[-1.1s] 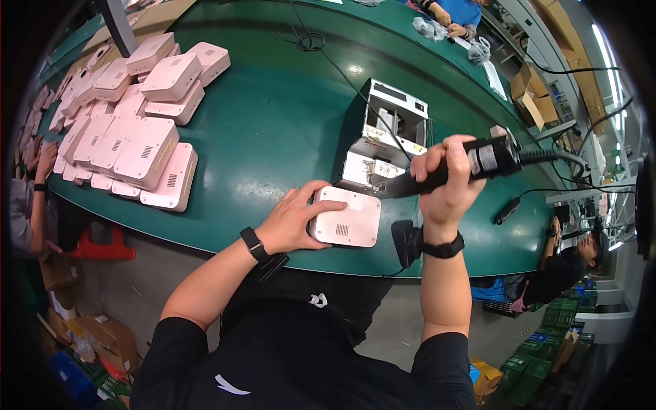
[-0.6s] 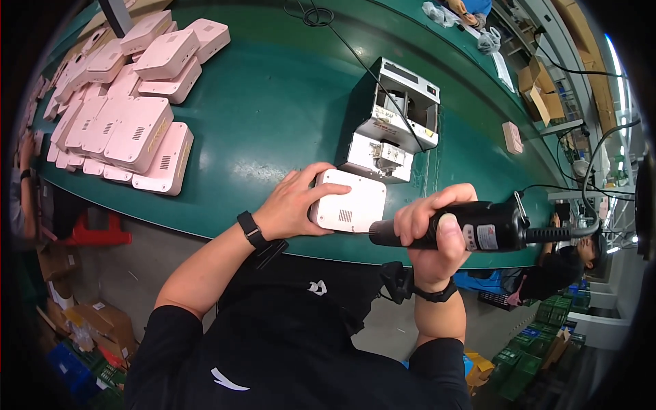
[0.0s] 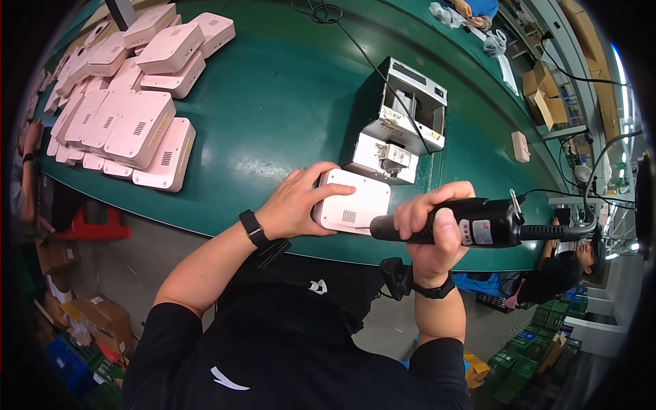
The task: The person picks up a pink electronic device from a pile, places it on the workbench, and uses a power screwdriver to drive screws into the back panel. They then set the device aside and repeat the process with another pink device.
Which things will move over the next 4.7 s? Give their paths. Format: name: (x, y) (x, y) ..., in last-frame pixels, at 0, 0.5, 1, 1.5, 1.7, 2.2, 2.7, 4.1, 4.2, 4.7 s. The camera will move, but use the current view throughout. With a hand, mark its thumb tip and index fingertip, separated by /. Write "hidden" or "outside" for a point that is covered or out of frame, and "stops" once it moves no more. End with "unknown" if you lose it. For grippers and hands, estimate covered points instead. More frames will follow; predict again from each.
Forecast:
black power screwdriver: (453, 224) (440, 246) (490, 169) (445, 238) (421, 237) (399, 242) (479, 217) (460, 254) (459, 262) (463, 258)
pink electronic device: (352, 203) (353, 203) (353, 205) (351, 202) (349, 200) (350, 199) (315, 213) (418, 57) stops
pink electronic device: (139, 127) (139, 127) (139, 127) (139, 127) (139, 127) (139, 127) (139, 127) (142, 124) (145, 124) (328, 213)
left hand: (330, 228)/(352, 190) (333, 228)/(352, 191) (332, 228)/(352, 192) (333, 227)/(352, 190) (334, 226)/(353, 190) (336, 225)/(354, 191) (304, 241)/(306, 197) (153, 152)/(136, 118) (152, 155)/(136, 123) (297, 238)/(313, 211)
right hand: (441, 214)/(438, 197) (419, 237)/(423, 219) (496, 145)/(489, 138) (442, 229)/(434, 199) (403, 235)/(408, 200) (373, 237)/(385, 210) (478, 196)/(479, 188) (467, 240)/(465, 236) (465, 248)/(465, 243) (464, 242)/(464, 238)

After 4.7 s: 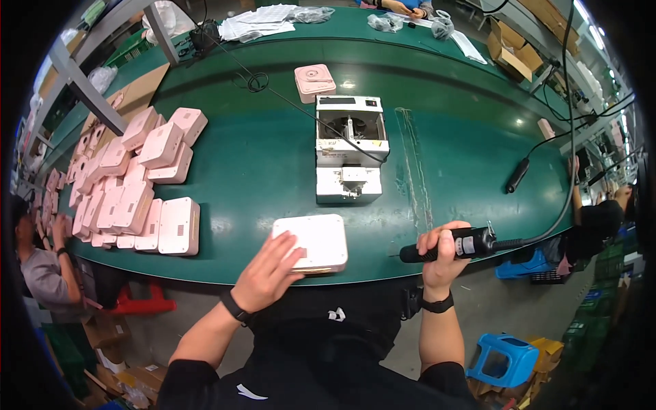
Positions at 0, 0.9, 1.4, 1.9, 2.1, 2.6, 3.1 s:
black power screwdriver: (451, 246) (401, 149) (420, 185) (417, 192) (426, 193) (413, 190) (413, 156)
pink electronic device: (310, 243) (331, 237) stops
left hand: (293, 271)/(294, 244) (327, 267)/(332, 224) stops
right hand: (445, 230)/(447, 227) (391, 130)/(390, 126) (420, 164)/(416, 157) (416, 174)/(413, 161) (423, 174)/(420, 162) (405, 174)/(406, 169) (403, 132)/(403, 129)

